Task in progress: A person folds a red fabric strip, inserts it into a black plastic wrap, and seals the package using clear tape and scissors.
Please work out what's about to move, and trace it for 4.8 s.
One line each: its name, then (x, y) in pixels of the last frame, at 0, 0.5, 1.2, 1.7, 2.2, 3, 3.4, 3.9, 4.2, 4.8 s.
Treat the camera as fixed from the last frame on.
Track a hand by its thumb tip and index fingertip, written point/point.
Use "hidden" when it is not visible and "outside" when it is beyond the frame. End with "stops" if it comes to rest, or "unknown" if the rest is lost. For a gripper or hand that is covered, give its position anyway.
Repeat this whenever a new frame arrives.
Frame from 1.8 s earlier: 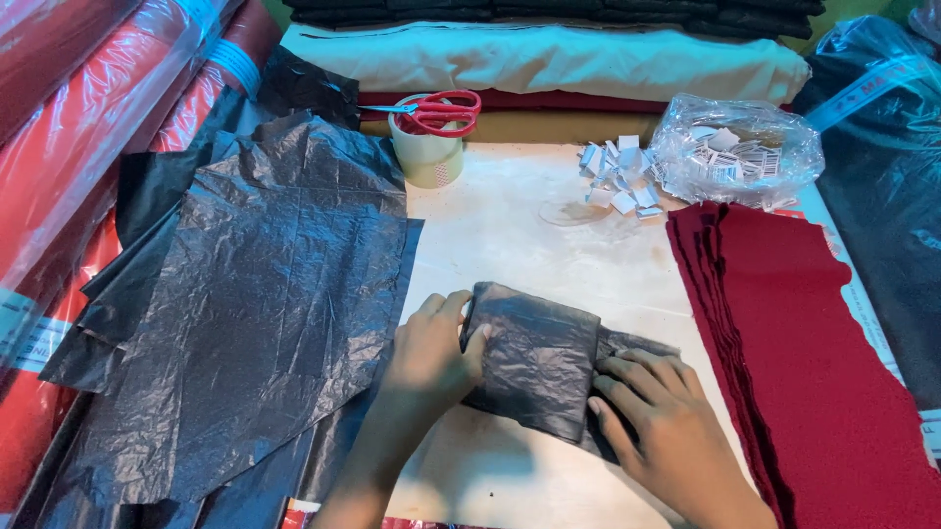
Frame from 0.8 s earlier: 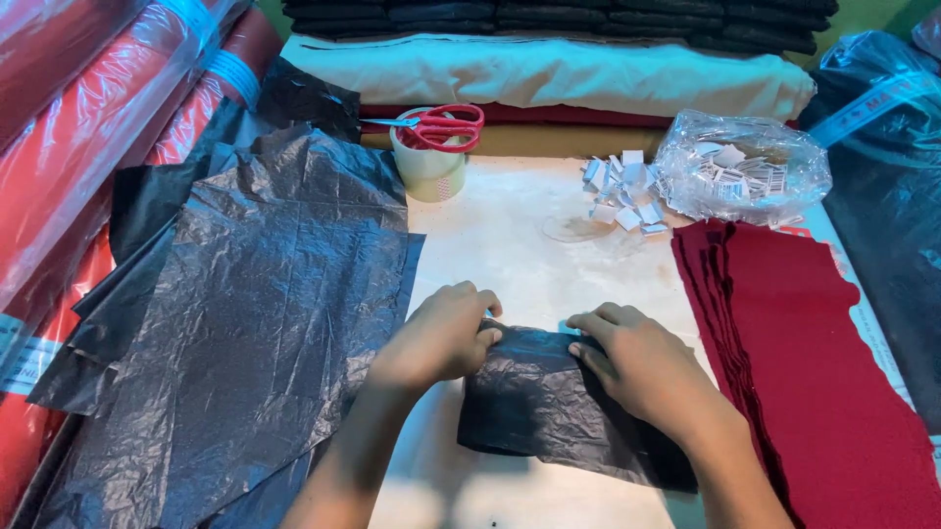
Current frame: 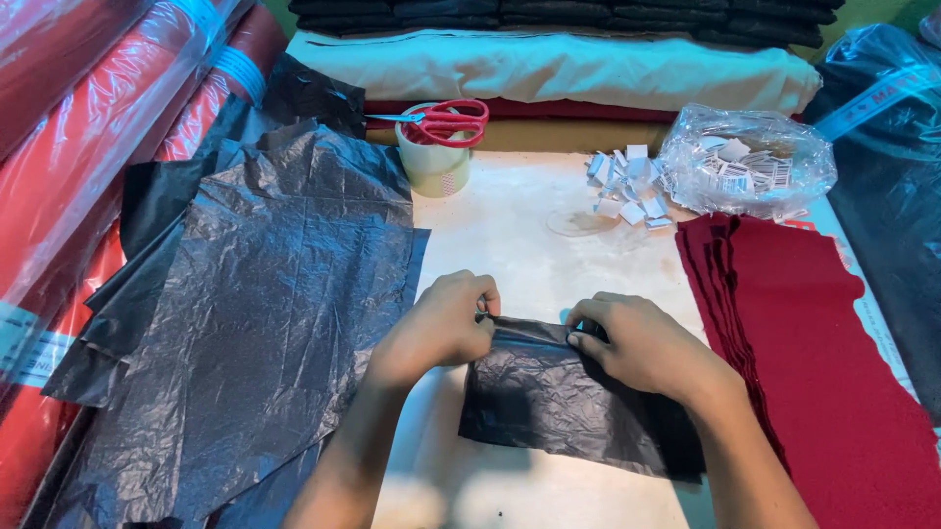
red-handled scissors: (432, 122) (432, 122) (432, 122) (432, 122) (432, 122) (572, 234) (588, 247) stops
clear tape roll with red core: (432, 138) (432, 138) (432, 138) (432, 138) (432, 138) (474, 153) (534, 238) (545, 253) (534, 260) (552, 268)
left hand: (484, 322)/(494, 318) (495, 334)/(502, 318) (491, 339)/(497, 321) (477, 329)/(491, 320) (441, 207)/(435, 178) (476, 194)/(460, 178) (529, 282)/(507, 277) (535, 286)/(529, 293) (527, 279)/(530, 288) (545, 283)/(542, 286)
right hand: (580, 339)/(571, 333) (577, 342)/(567, 336) (599, 349)/(597, 337) (602, 350)/(592, 351) (509, 173)/(511, 156) (609, 267)/(606, 260) (592, 279)/(578, 259) (562, 296)/(554, 284) (551, 308)/(540, 273) (566, 287)/(558, 255)

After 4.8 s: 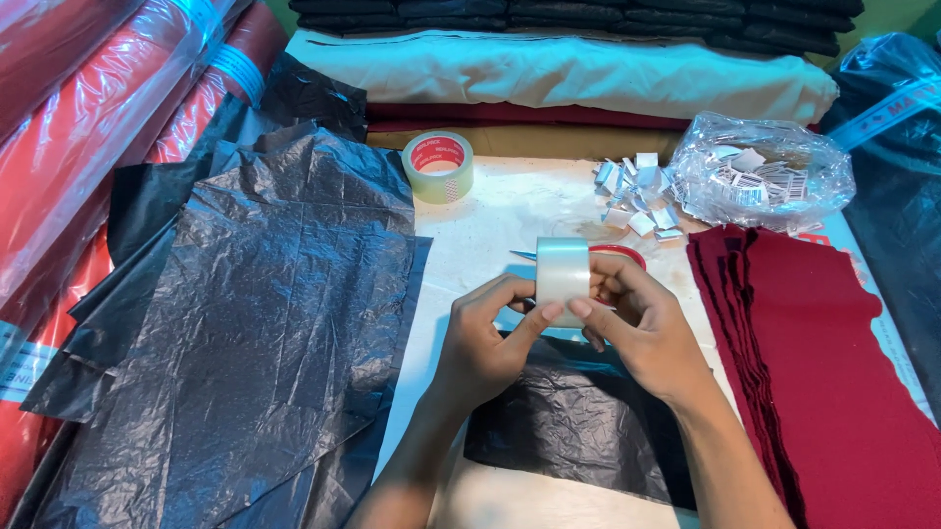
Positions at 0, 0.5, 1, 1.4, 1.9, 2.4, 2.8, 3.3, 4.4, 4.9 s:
clear tape roll with red core: (562, 281) (561, 281) (554, 281) (559, 282) (557, 287) (558, 280) (567, 280) (558, 283) (545, 267) (547, 264)
left hand: (556, 299)/(552, 302) (563, 309)/(550, 304) (550, 297)/(551, 284) (551, 301)/(552, 282) (552, 304)/(549, 281) (568, 318)/(548, 293) (576, 324)/(561, 298) (545, 305)/(530, 297) (569, 307)/(550, 304) (572, 303)/(551, 308)
right hand: (576, 302)/(568, 268) (580, 296)/(571, 266) (570, 311)/(561, 263) (577, 304)/(567, 259) (580, 308)/(565, 262) (588, 294)/(569, 262) (584, 292)/(575, 304) (570, 301)/(568, 277) (586, 294)/(561, 286) (586, 298)/(564, 270)

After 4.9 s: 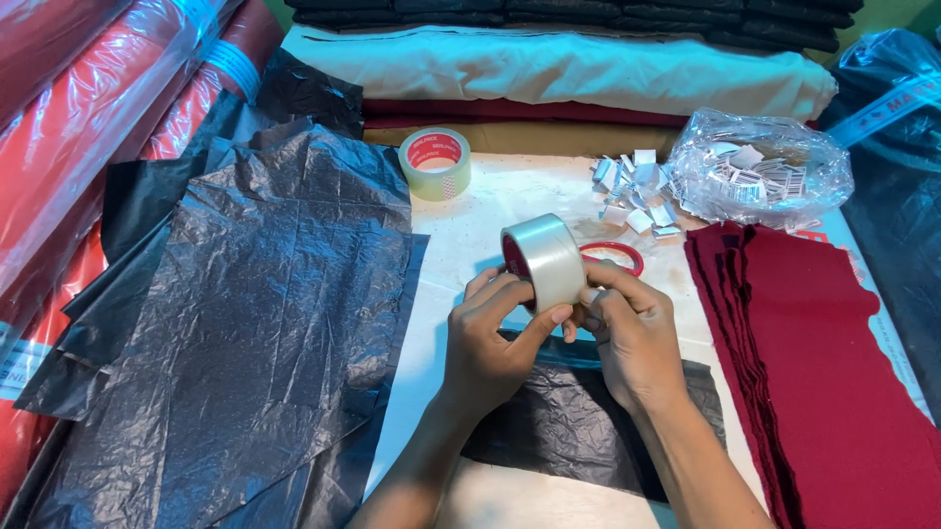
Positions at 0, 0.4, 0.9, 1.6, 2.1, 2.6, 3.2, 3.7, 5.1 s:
clear tape roll with red core: (544, 263) (540, 261) (540, 258) (540, 257) (539, 255) (539, 253) (540, 249) (534, 248) (508, 262)
left hand: (569, 302)/(548, 307) (570, 305)/(556, 306) (568, 300)/(552, 306) (563, 299)/(549, 307) (559, 295)/(544, 302) (557, 289)/(544, 304) (556, 284)/(547, 296) (552, 286)/(543, 291) (539, 301)/(534, 271)
right hand: (583, 297)/(561, 270) (584, 298)/(569, 271) (580, 293)/(570, 262) (569, 293)/(564, 258) (562, 295)/(559, 263) (560, 299)/(562, 260) (560, 294)/(569, 242) (549, 300)/(568, 240) (563, 283)/(557, 278)

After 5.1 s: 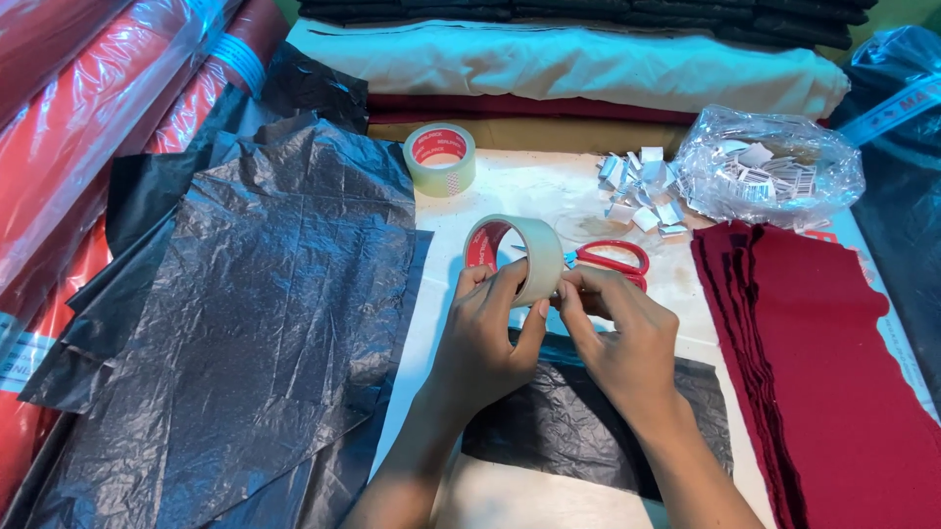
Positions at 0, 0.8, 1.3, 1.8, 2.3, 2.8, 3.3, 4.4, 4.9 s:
red-handled scissors: (593, 262) (593, 262) (593, 262) (593, 262) (593, 262) (593, 262) (593, 262) (603, 291) (612, 284)
clear tape roll with red core: (513, 260) (509, 259) (515, 260) (517, 264) (503, 265) (489, 264) (516, 324) (516, 364) (501, 359)
left hand: (543, 299)/(540, 269) (537, 301)/(535, 265) (540, 304)/(536, 268) (539, 311)/(541, 278) (526, 302)/(530, 260) (503, 275)/(494, 235) (531, 332)/(488, 269) (544, 348)/(548, 271) (528, 340)/(530, 267)
right hand: (568, 281)/(562, 277) (562, 280)/(555, 270) (565, 295)/(563, 300) (554, 303)/(557, 309) (548, 280)/(551, 281) (536, 248)/(531, 244) (551, 243)/(549, 242) (619, 304)/(618, 287) (615, 309)/(608, 258)

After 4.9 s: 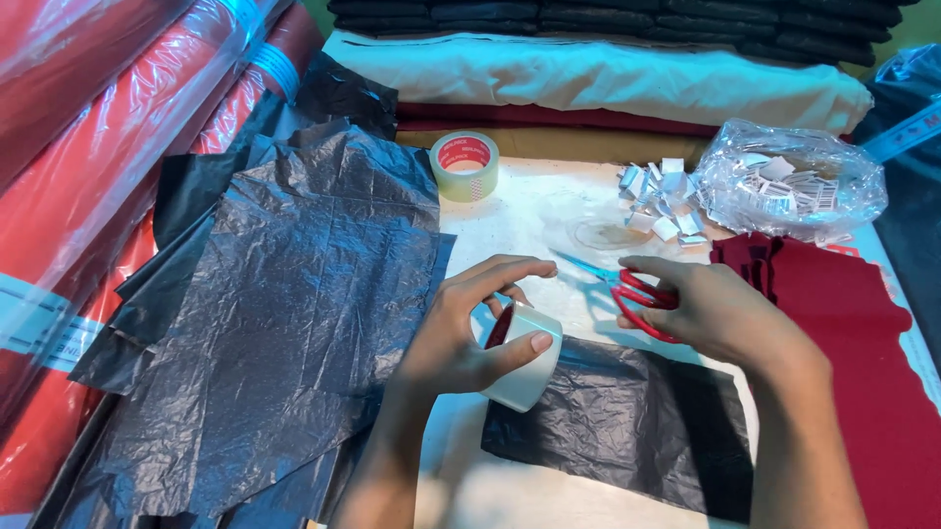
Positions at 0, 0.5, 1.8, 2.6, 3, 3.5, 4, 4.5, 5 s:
red-handled scissors: (629, 289) (648, 335) (634, 279) stops
clear tape roll with red core: (520, 356) (519, 355) (469, 311) (449, 281) stops
left hand: (547, 338)/(551, 269) (540, 336)/(552, 265) (493, 297)/(489, 224) (567, 298)/(584, 256) (556, 309)/(573, 266) (531, 339)/(532, 337) (534, 359)/(538, 350) (536, 365)/(539, 354) (536, 371)/(541, 358)
right hand: (631, 315)/(626, 265) (637, 380)/(594, 300) (638, 295)/(643, 264) (593, 283)/(592, 243) (626, 309)/(608, 304) (617, 365)/(603, 346) (615, 365)/(604, 352) (615, 363)/(610, 354) (624, 387)/(615, 375)

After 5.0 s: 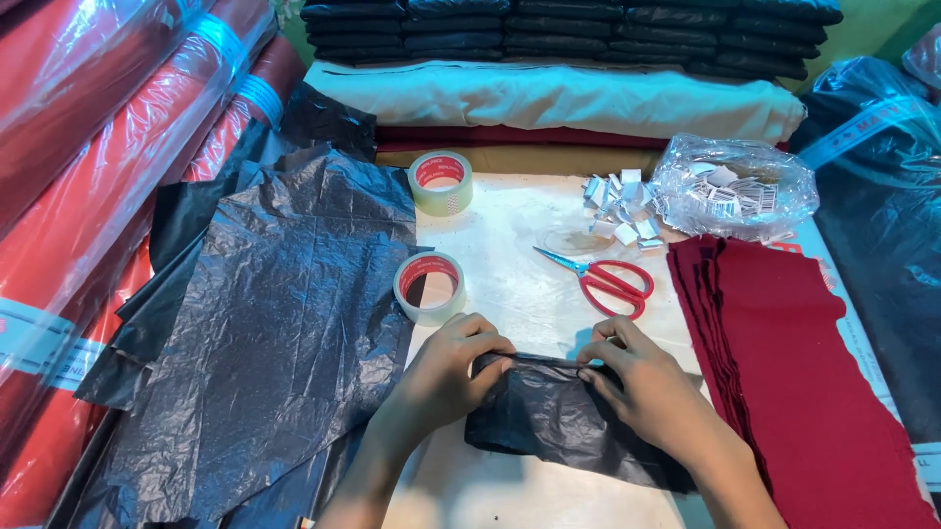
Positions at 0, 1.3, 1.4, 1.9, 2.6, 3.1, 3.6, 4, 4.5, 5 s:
left hand: (510, 363)/(514, 351) (511, 389)/(518, 369) (508, 385)/(516, 368) (512, 404)/(520, 374) (516, 402)/(523, 372) (518, 400)/(523, 374) (524, 411)/(533, 367) (521, 409)/(533, 368) (534, 424)/(533, 368) (525, 427)/(518, 380)
right hand: (591, 374)/(583, 364) (604, 350)/(590, 329) (577, 363)/(558, 335) (591, 384)/(588, 349) (615, 375)/(609, 357) (616, 382)/(608, 359) (621, 383)/(613, 366) (620, 379)/(614, 371) (603, 348)/(586, 352) (544, 345)/(528, 343)

